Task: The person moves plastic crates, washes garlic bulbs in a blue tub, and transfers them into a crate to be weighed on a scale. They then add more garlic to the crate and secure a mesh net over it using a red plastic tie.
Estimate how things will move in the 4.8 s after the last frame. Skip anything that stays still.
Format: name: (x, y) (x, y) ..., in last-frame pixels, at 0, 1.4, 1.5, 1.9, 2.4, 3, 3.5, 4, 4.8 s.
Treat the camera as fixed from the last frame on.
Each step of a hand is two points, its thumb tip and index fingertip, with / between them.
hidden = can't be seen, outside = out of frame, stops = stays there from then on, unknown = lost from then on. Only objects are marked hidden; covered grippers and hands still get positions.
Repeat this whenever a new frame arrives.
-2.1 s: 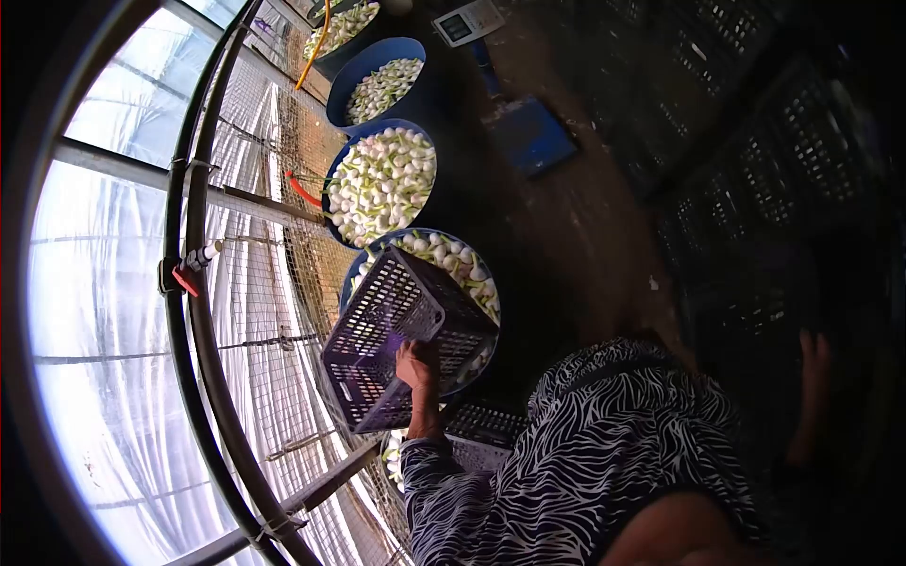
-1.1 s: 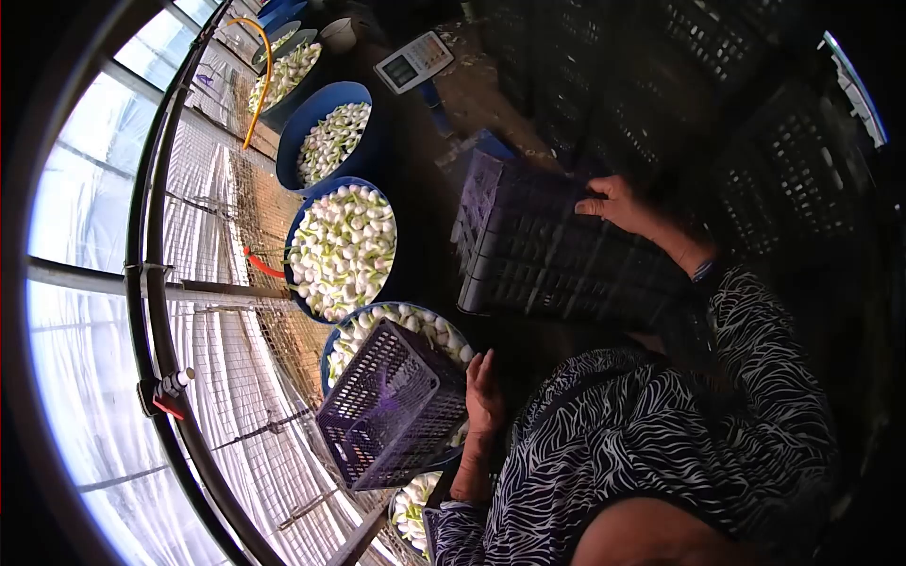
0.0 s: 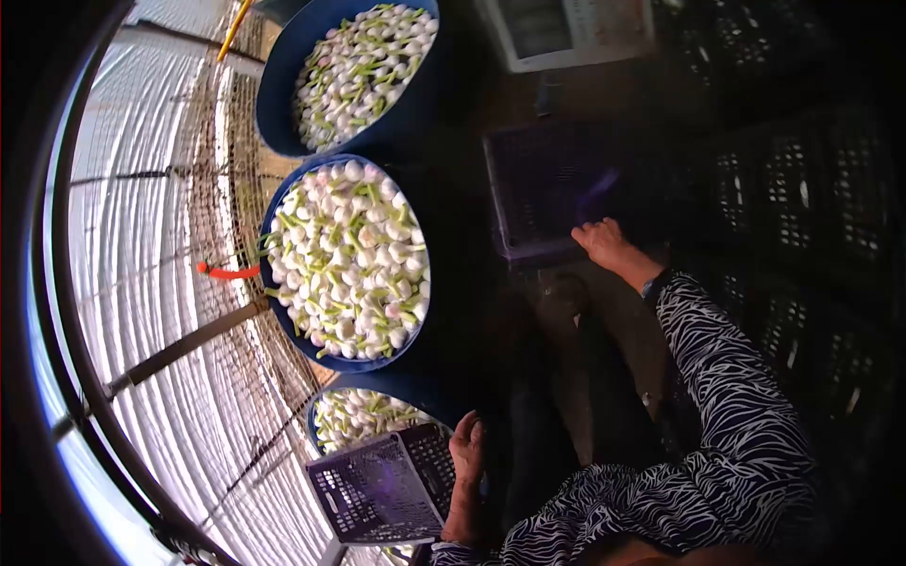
dark plastic crate: (573, 191) (589, 218) (577, 219) (543, 226) (501, 241) stops
handful of garlic bulbs: hidden hidden hidden hidden hidden (403, 263) (391, 274) (436, 238) hidden
left hand: (484, 421)/(479, 412) (511, 241)/(499, 234) (503, 250)/(492, 246) (480, 280)/(453, 266) (364, 326)/(372, 323) (374, 285)/(390, 274) (389, 291)/(367, 292) (346, 315)/(351, 317) (365, 276)/(365, 271)
right hand: (589, 240)/(583, 238) (662, 220)/(673, 212) (657, 213)/(666, 201) (615, 225)/(622, 205) (420, 227)/(412, 204) (373, 250)/(394, 236) (382, 251)/(389, 248) (367, 212)/(370, 195) (364, 262)/(373, 253)

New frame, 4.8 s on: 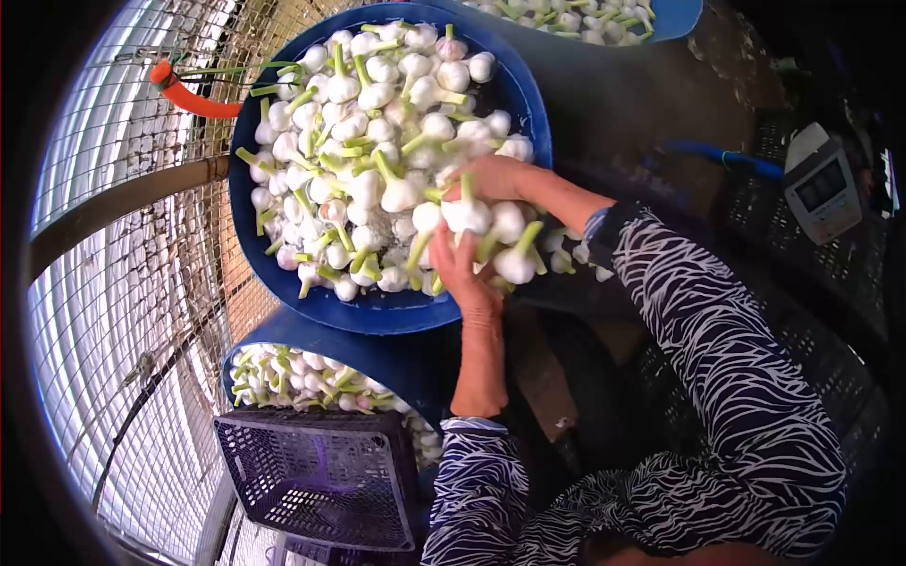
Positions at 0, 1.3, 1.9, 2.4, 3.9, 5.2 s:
handful of garlic bulbs: hidden (429, 222) (618, 272) hidden hidden hidden
left hand: (470, 236)/(452, 217) (397, 232)/(396, 211) (616, 291)/(605, 251) (340, 220)/(325, 230) (635, 362)/(660, 325) (488, 240)/(472, 211)
right hand: (452, 202)/(454, 188) (411, 189)/(410, 177) (633, 275)/(624, 249) (616, 293)/(611, 276) (526, 204)/(512, 174) (485, 216)/(465, 194)

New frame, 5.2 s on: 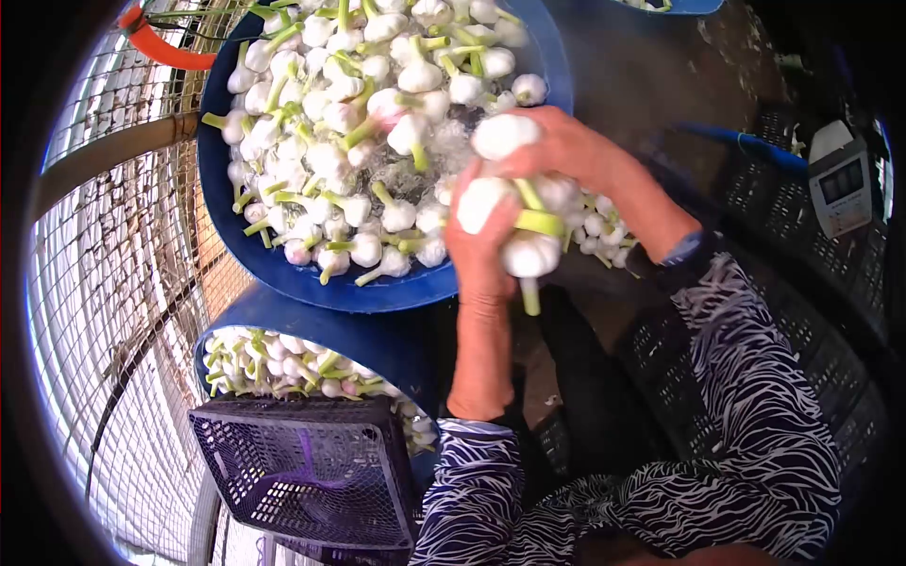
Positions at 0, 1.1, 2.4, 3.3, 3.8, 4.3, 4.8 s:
handful of garlic bulbs: hidden hidden hidden (404, 197) (661, 253) hidden hidden
left hand: (514, 197)/(489, 164) (389, 203)/(384, 217) (475, 225)/(429, 213) (349, 197)/(354, 167) (655, 266)/(614, 224) (279, 170)/(288, 179) (345, 170)/(359, 162)
right hand: (510, 168)/(482, 144) (439, 156)/(462, 128) (654, 197)/(654, 159) (369, 150)/(370, 148) (676, 230)/(650, 203) (445, 63)/(463, 43) (344, 166)/(354, 144)

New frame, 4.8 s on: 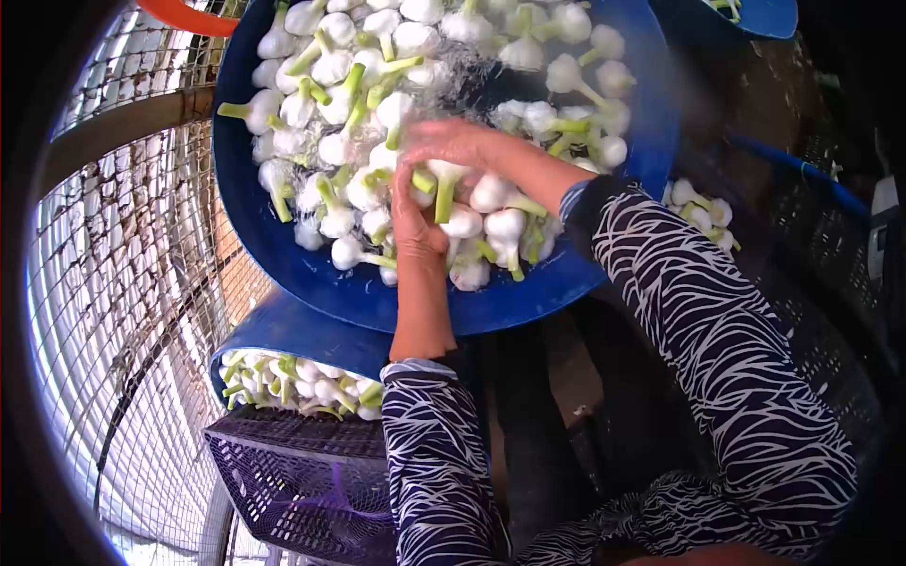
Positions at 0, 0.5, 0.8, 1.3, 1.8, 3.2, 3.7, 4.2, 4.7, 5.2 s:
handful of garlic bulbs: (474, 209) (717, 285) hidden hidden hidden hidden hidden hidden hidden hidden
handful of garlic bulbs: hidden hidden hidden (528, 175) (489, 205) hidden hidden hidden hidden hidden
handful of garlic bulbs: hidden hidden hidden hidden hidden (483, 193) (482, 229) (532, 220) (744, 274) hidden
left hand: (403, 165)/(416, 156) (733, 317)/(697, 277) (679, 274)/(624, 235) (457, 161)/(480, 174) (416, 195)/(458, 174) (384, 193)/(394, 202) (400, 185)/(420, 172) (413, 221)/(440, 185) (725, 270)/(712, 254) (403, 243)/(369, 255)
right hand: (403, 160)/(411, 133) (744, 307)/(731, 259) (746, 264)/(745, 221) (520, 99)/(527, 77) (469, 161)/(482, 148) (517, 108)/(538, 84) (470, 174)/(480, 165) (580, 215)/(559, 161) (756, 309)/(755, 271) (639, 176)/(639, 115)

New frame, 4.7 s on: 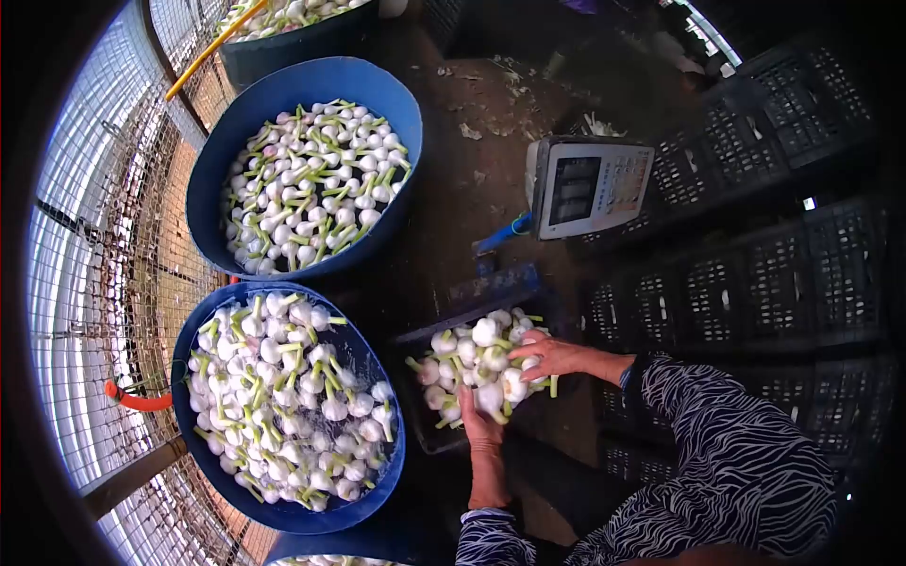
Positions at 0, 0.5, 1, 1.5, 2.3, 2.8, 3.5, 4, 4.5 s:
large garlic bulb with stalk: hidden hidden hidden hidden (532, 369) (524, 400) (456, 429) (444, 455) (464, 476)
left hand: (469, 389)/(470, 379) (306, 485)/(301, 497) (288, 465)/(301, 449) (290, 466)/(306, 449) (520, 378)/(517, 374) (485, 412)/(469, 395) (470, 438)/(443, 419) (457, 472)/(427, 448) (471, 489)/(452, 468)
right hand: (527, 381)/(511, 357) (335, 418)/(321, 389) (298, 447)/(304, 438) (307, 441)/(306, 440) (547, 355)/(537, 351) (531, 385)/(524, 381) (491, 379)/(500, 363) (511, 374)/(506, 362) (491, 382)/(501, 361)

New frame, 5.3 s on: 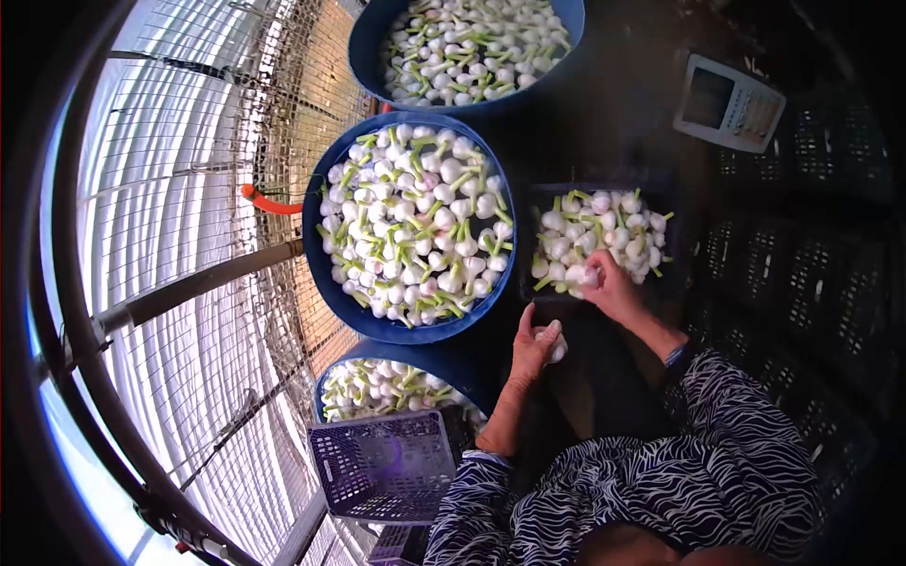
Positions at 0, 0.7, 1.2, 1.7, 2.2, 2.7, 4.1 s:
large garlic bulb with stalk: (552, 344) (511, 512) (513, 542) (457, 538) (482, 554) (483, 561) (479, 530)
white garlic bulb: (590, 276) (490, 493) (474, 548) (417, 534) (457, 531) (464, 535) (457, 526)
left hand: (557, 323)/(534, 306) (502, 513)/(486, 459) (473, 542)/(496, 506) (416, 539)/(421, 531) (453, 538)/(467, 522) (463, 534)/(476, 535) (492, 527)/(479, 522)
right hand: (587, 287)/(591, 268) (522, 484)/(527, 479) (474, 535)/(479, 534) outside outside outside (553, 504)/(544, 492)

